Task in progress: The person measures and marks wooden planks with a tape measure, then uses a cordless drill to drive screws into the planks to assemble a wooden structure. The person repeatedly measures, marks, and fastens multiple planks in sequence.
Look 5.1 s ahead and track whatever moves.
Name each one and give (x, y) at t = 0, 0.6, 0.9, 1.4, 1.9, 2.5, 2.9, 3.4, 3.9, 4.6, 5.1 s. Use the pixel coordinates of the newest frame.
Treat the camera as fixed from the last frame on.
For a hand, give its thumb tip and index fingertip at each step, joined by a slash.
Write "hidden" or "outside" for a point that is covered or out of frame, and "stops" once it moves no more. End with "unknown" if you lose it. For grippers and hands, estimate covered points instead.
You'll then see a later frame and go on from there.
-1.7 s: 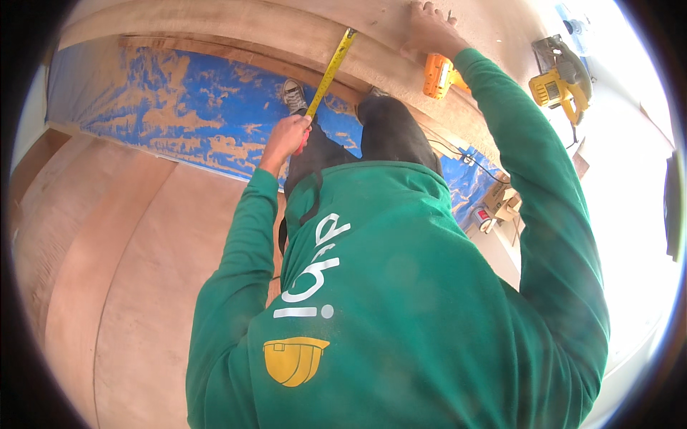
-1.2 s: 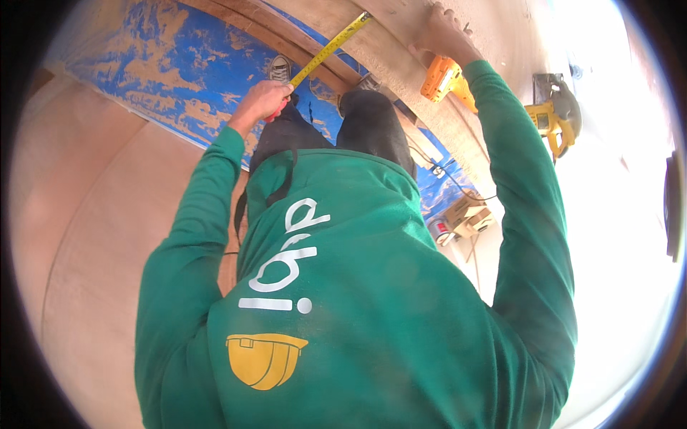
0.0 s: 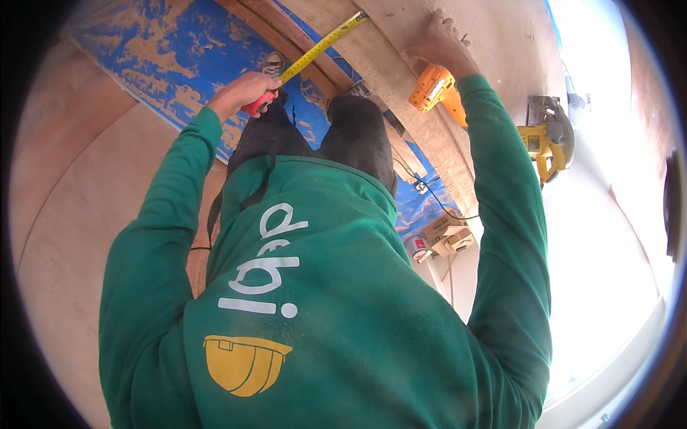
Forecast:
red tape measure: (259, 101) (261, 101) (260, 101) (258, 100) (247, 96) outside hidden hidden hidden hidden hidden
orange cordless drill: (433, 88) (433, 88) (433, 88) (433, 88) (433, 88) (433, 88) (436, 83) (449, 63) (446, 47) (437, 20) (437, 18)
left hand: (279, 80)/(273, 96) (280, 79)/(274, 95) (280, 78)/(274, 95) (279, 78)/(274, 95) (266, 70)/(260, 85) outside outside outside outside outside outside
right hand: (404, 53)/(440, 10) (406, 50)/(445, 11) (407, 50)/(444, 10) (408, 51)/(444, 9) (403, 54)/(440, 11) (398, 56)/(437, 15) (428, 115)/(455, 88) (417, 88)/(424, 75) (416, 73)/(421, 62) (419, 54)/(422, 46) (417, 52)/(422, 48)

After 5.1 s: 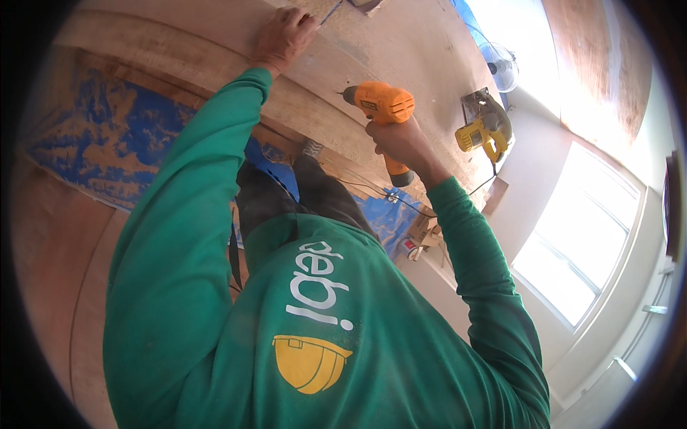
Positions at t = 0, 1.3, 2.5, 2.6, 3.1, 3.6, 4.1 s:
red tape measure: hidden hidden (237, 191) (244, 196) (318, 196) (305, 210) hidden
orange cordless drill: (382, 103) (379, 98) (358, 292) (360, 294) (364, 309) (387, 305) (462, 335)
left hand: (314, 27)/(315, 19) (313, 28)/(313, 23) (246, 187)/(237, 187) (259, 186)/(250, 186) (335, 188)/(331, 190) (320, 209)/(312, 207) (336, 222)/(329, 224)
right hand: (370, 127)/(371, 117) (371, 122)/(367, 110) (344, 291)/(345, 287) (346, 291)/(346, 288) (352, 304)/(353, 301) (377, 299)/(377, 296) (451, 338)/(452, 323)

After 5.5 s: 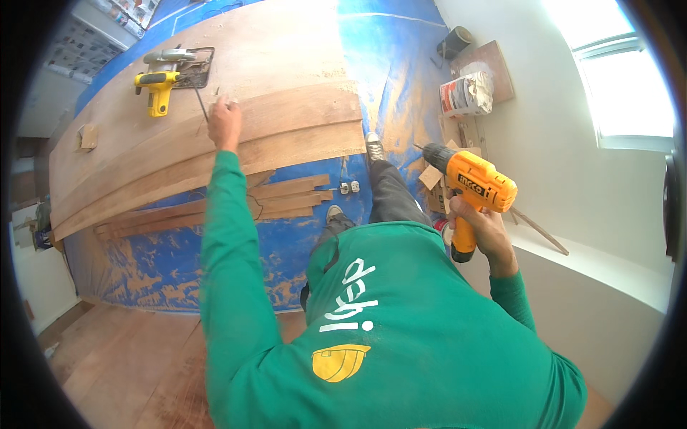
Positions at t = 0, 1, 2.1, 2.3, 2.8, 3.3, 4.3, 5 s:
red tape measure: hidden (188, 140) hidden hidden hidden (209, 102) stops
orange cordless drill: (476, 181) (464, 83) (463, 81) (464, 77) (450, 77) (448, 71) (447, 132) (433, 125)
small dark screw: hidden hidden hidden hidden hidden hidden (383, 148) (376, 129)
left hand: (234, 101)/(225, 98) (192, 124)/(187, 130) (203, 126)/(202, 121) (205, 124)/(201, 119) (197, 116)/(195, 116) (277, 119)/(261, 128) (372, 148)/(378, 148) (372, 133)/(374, 129)
right hand: (453, 202)/(451, 196) (454, 86)/(448, 91) (457, 89)/(456, 95) (457, 86)/(454, 92) (446, 86)/(444, 91) (444, 81)/(441, 85) (446, 151)/(433, 141) (440, 143)/(427, 127)

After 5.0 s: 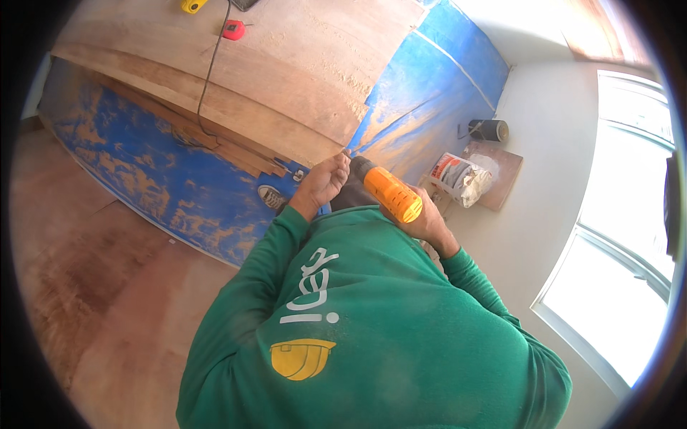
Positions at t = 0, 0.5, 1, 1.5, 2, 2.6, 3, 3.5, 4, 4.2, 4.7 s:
orange cordless drill: (390, 192) (405, 161) (445, 218) (432, 225) (418, 201) (421, 205) (422, 201) (440, 180) (436, 180) (436, 185) (421, 204)
left hand: (340, 155)/(344, 153) (316, 144)/(318, 140) (340, 168)/(339, 167) (378, 171)/(376, 168) (384, 123)/(380, 121) (380, 118)/(376, 122) (399, 141)/(395, 141) (356, 184)/(350, 181) (317, 201)/(308, 200) (294, 183)/(289, 181) (333, 154)/(331, 150)
right hand: (383, 211)/(383, 189) (400, 178)/(400, 160) (430, 225)/(433, 217) (427, 234)/(431, 228) (425, 205)/(426, 197) (422, 208)/(426, 203) (421, 202)/(427, 194) (440, 186)/(441, 176) (436, 188)/(439, 180) (433, 195)/(436, 186) (408, 225)/(405, 202)

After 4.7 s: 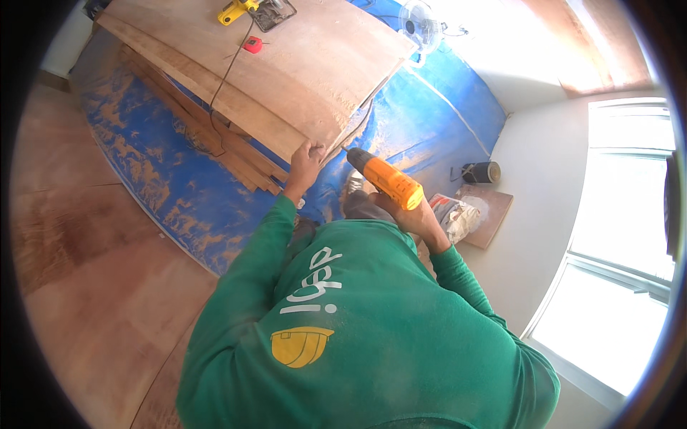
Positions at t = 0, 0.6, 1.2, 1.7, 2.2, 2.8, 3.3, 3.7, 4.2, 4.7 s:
orange cordless drill: (390, 181) (366, 124) (342, 111) (341, 107) stops
left hand: (323, 148)/(322, 146) (312, 131)/(312, 130) (313, 131)/(312, 128) (316, 132)/(315, 128) (320, 131)/(322, 129) (318, 129)/(319, 126) (318, 128)/(319, 126) (318, 128)/(319, 125) (325, 130)/(319, 127) (324, 129)/(321, 126)
right hand: (375, 198)/(375, 179) (360, 143)/(357, 129) (344, 131)/(340, 121) (345, 129)/(340, 122) (348, 126)/(348, 122) (345, 126)/(340, 118) stops

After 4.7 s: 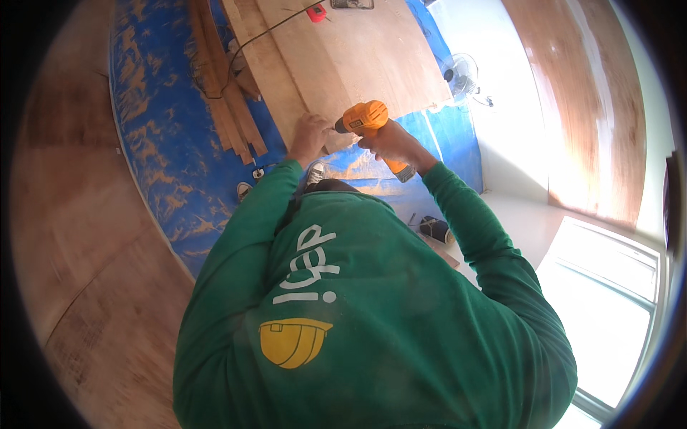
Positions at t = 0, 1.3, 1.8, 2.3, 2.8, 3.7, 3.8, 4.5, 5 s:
orange cordless drill: (364, 118) (361, 116) (363, 120) (361, 121) (361, 125) (384, 102) (383, 90) (382, 70) (382, 70)
yellow circular saw: (352, 4) (352, 4) (352, 4) (352, 4) (352, 4) (352, 4) (352, 4) outside outside
left hand: (332, 131)/(330, 127) (330, 128)/(329, 118) (319, 117)/(310, 90) (320, 119)/(312, 92) (320, 117)/(312, 89) (259, 172)/(241, 160) (242, 228)/(227, 222) (203, 226)/(203, 221) (156, 273)/(158, 276)
right hand: (360, 142)/(357, 134) (360, 141)/(357, 132) (366, 143)/(360, 135) (370, 141)/(361, 132) (371, 139)/(364, 131) (382, 115)/(379, 106) (385, 104)/(388, 96) outside outside

